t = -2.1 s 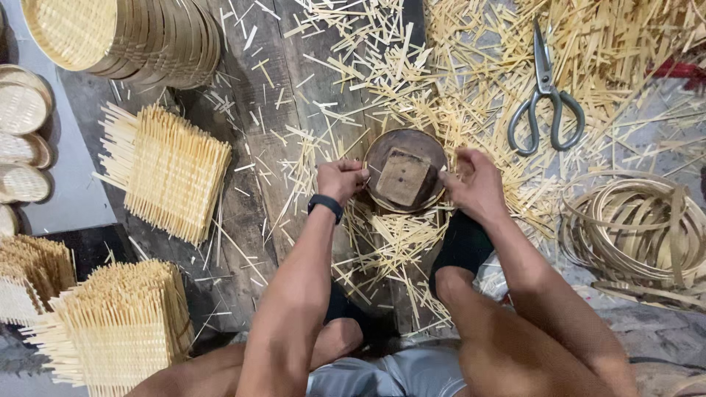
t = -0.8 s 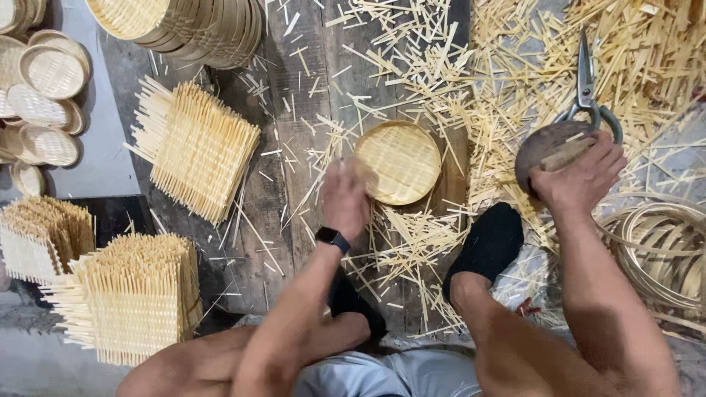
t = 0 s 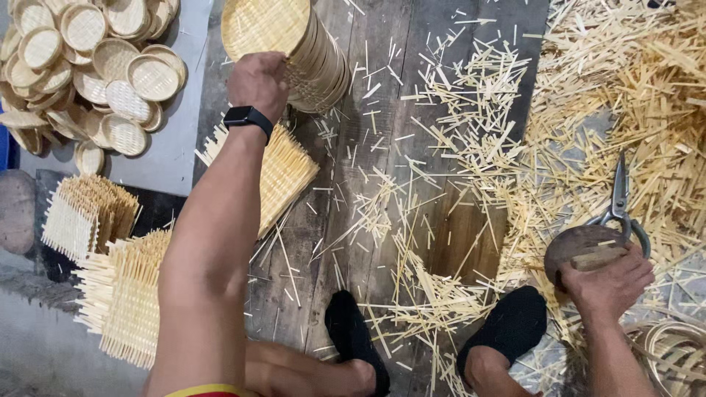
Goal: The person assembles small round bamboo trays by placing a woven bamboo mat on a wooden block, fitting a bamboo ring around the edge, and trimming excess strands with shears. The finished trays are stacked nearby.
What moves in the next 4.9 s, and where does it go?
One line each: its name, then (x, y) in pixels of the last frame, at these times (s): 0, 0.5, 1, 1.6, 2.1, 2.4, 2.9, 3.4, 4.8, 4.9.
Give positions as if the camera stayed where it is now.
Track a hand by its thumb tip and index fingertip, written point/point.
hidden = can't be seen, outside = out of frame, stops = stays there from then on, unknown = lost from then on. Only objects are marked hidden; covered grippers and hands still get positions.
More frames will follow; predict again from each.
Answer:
round wooden mold block: (585, 256) (588, 257) (474, 215) (465, 232) (465, 232) (465, 232) (465, 232) (465, 232) hidden hidden
round woven bamboo tray: (265, 24) (264, 35) (270, 56) stops
stack of woven bamboo mats: (276, 176) (276, 176) (276, 176) (249, 174) (300, 196) (306, 199) (328, 201) stops
woven bamboo mat (tray base): hidden hidden hidden hidden hidden (308, 191) (292, 197) (375, 223) (473, 224) (467, 220)
left hand: (280, 76)/(283, 60) (279, 83)/(281, 78) (422, 204)/(436, 208) (283, 200)/(276, 200) (325, 242)/(311, 206) (303, 224)/(275, 212) (252, 217)/(251, 215) (316, 233)/(315, 229) (443, 261)/(473, 232) (447, 262)/(473, 229)
right hand: (566, 266)/(630, 252) (574, 262)/(639, 247) (517, 216)/(491, 212) (497, 265)/(491, 271) (494, 267)/(490, 271) (497, 267)/(494, 270) (504, 267)/(500, 268) (540, 256)/(517, 249) (665, 265)/(677, 258) outside

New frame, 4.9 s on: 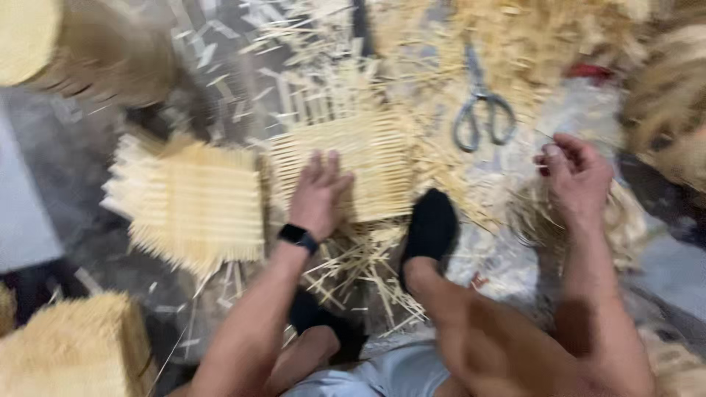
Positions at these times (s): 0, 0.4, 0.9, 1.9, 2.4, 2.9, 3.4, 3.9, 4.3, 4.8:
woven bamboo mat (tray base): (343, 168) (349, 167) (343, 184) stops
thin bamboo ring: hidden hidden (593, 170) (406, 353) (361, 267) (366, 267) (355, 240) (351, 184) (348, 176) (349, 175)
left hand: (345, 215)/(354, 173) (361, 209)/(354, 164) (414, 188)/(419, 158) (308, 216)/(348, 275) (259, 199)/(282, 210) (302, 179)/(297, 210) (282, 173)/(283, 201) (306, 173)/(303, 163) stops
right hand: (550, 147)/(553, 138) (591, 230)/(624, 210) (664, 216)/(638, 209) (352, 290)/(356, 283) (444, 208)/(406, 214) (405, 196)/(429, 232) (405, 183)/(416, 220) (386, 168)/(397, 154) (390, 166)/(394, 157) (388, 165)/(391, 156)

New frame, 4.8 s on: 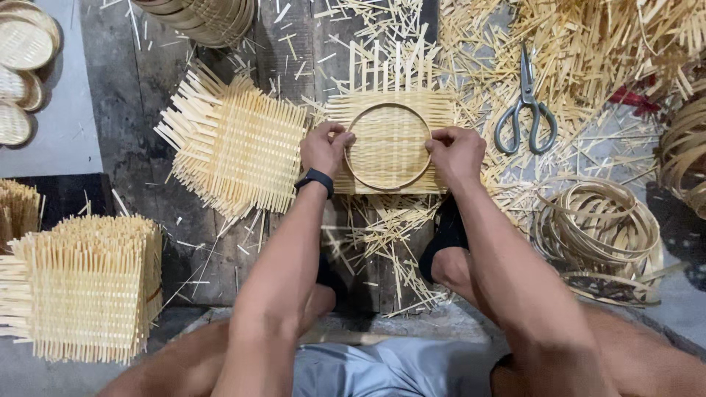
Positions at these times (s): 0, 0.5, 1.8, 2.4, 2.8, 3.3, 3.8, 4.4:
round wooden mold block: hidden hidden hidden hidden (394, 143) (401, 137) (406, 128) (405, 135)
woven bamboo mat (tray base): (389, 141) (389, 141) (395, 126) (388, 147) (408, 126) (408, 117) (417, 108) (410, 119)
thin bamboo ring: (388, 146) (390, 150) (395, 134) (386, 151) (393, 145) hidden hidden (404, 134)
large metal shears: (526, 103) (526, 103) (526, 103) (526, 103) (526, 103) (507, 117) (516, 129) (480, 151)
left hand: (350, 136)/(340, 131) (354, 135)/(349, 133) (397, 89)/(393, 94) (398, 120)/(389, 107) (379, 187)/(385, 186) (422, 152)/(391, 115) (420, 159)/(394, 105) (410, 168)/(405, 122)
right hand: (430, 141)/(434, 133) (432, 142)/(436, 140) (405, 95)/(406, 85) (482, 57)/(458, 74) (518, 151)/(522, 149) (494, 153)/(515, 145) (491, 160)/(501, 166) (466, 171)/(486, 181)

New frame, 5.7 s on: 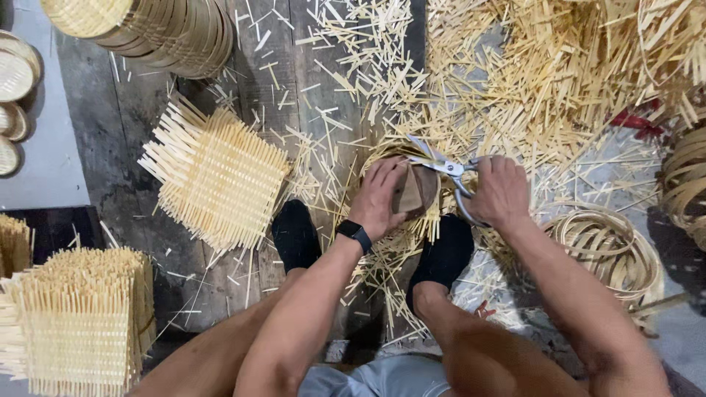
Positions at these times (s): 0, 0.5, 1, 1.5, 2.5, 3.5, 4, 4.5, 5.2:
round wooden mold block: (405, 185) (403, 185) (401, 184) (389, 177) (396, 178) (393, 180) stops
woven bamboo mat (tray base): (402, 174) (400, 175) (397, 176) (386, 174) (394, 175) (393, 180) hidden hidden hidden
thin bamboo ring: (400, 183) (399, 185) (396, 184) (387, 177) (393, 178) (391, 180) stops
large metal shears: (453, 171) (456, 166) (456, 164) (464, 168) (442, 165) (459, 169) (480, 146) (471, 159) (565, 110)
left hand: (403, 215)/(405, 164) (406, 204)/(399, 159) (395, 204)/(390, 157) (401, 207)/(382, 157) (410, 208)/(390, 158) (411, 217)/(408, 169) (403, 225)/(416, 182) (392, 232)/(417, 194) (406, 210)/(400, 164)
right hand: (466, 186)/(489, 170) (467, 188)/(493, 178) (470, 178)/(491, 171) (469, 181)/(492, 179) (468, 172)/(479, 170) (488, 179)/(497, 172) (479, 174)/(496, 168) (472, 180)/(492, 180) (550, 122)/(573, 137)

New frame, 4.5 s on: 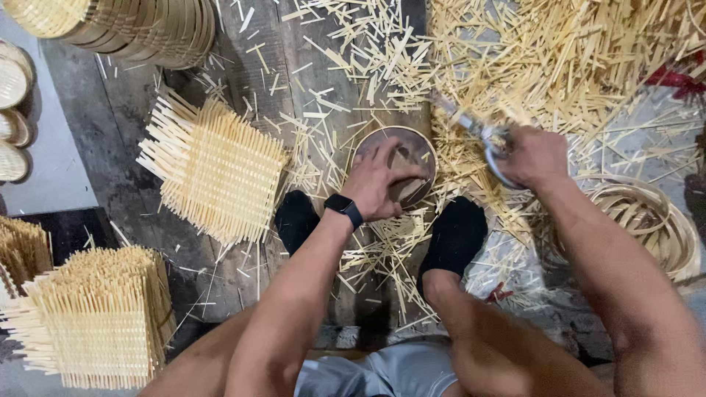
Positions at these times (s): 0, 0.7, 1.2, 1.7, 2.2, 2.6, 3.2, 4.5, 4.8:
round wooden mold block: (396, 165) (393, 166) (407, 179) (402, 172) (405, 167) (400, 159) (415, 173) (523, 146) (523, 146)
thin bamboo ring: (394, 165) (397, 167) (413, 170) (406, 168) (405, 168) (399, 159) (402, 162) (396, 166) (398, 166)
large metal shears: (481, 132) (588, 68) (519, 83) stops
left hand: (396, 216)/(421, 174) (409, 193)/(400, 144) (401, 141)/(398, 134) (357, 148)/(354, 154) (366, 165)/(365, 163) (380, 184)/(384, 181) (380, 155)/(385, 148) (395, 220)/(398, 194) (396, 219)/(401, 194)
right hand: (483, 155)/(506, 153) (573, 83)/(600, 99) (436, 166)/(439, 158) (442, 176)/(444, 173) (447, 175)/(444, 175) (430, 179)/(429, 185) (401, 187)/(426, 169) (444, 160)/(436, 154) (446, 163)/(439, 162)

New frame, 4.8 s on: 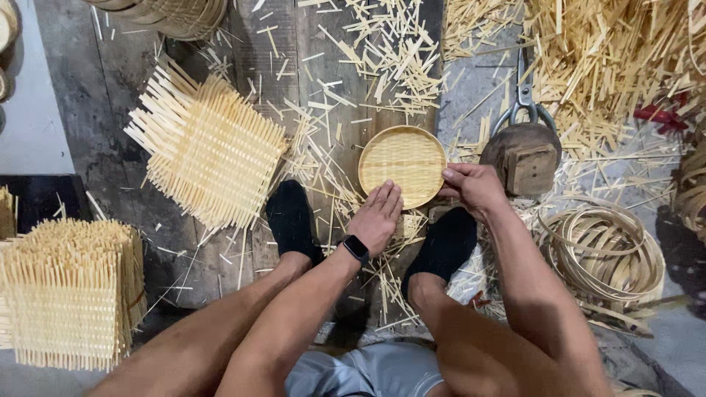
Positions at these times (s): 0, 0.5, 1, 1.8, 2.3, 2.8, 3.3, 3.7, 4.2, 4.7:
round wooden mold block: (523, 161) (523, 161) (523, 161) (523, 161) (506, 167) (426, 164) (378, 167) (384, 163) hidden hidden
woven bamboo mat (tray base): (403, 167) (402, 167) (358, 101) outside outside outside stops
thin bamboo ring: (403, 167) (402, 167) (358, 101) outside outside outside stops
square woven bamboo mat: hidden hidden hidden hidden hidden hidden (204, 156) (197, 147) (384, 166) (374, 159)
left hand: (390, 220)/(398, 196) (388, 220)/(397, 194) (334, 149)/(347, 125) (88, 11)/outside outside (359, 131)/(356, 129) (259, 183)/(222, 150) (229, 176)/(223, 161) (378, 236)/(393, 216) (330, 166)/(321, 155)
right hand: (445, 171)/(438, 169) (444, 156)/(438, 157) (457, 183)/(453, 188) (418, 226)/(419, 220) (491, 185)/(546, 148) (477, 157)/(446, 152) (411, 179)/(406, 191) (431, 180)/(421, 191) (424, 173)/(425, 161) (409, 166)/(417, 154)

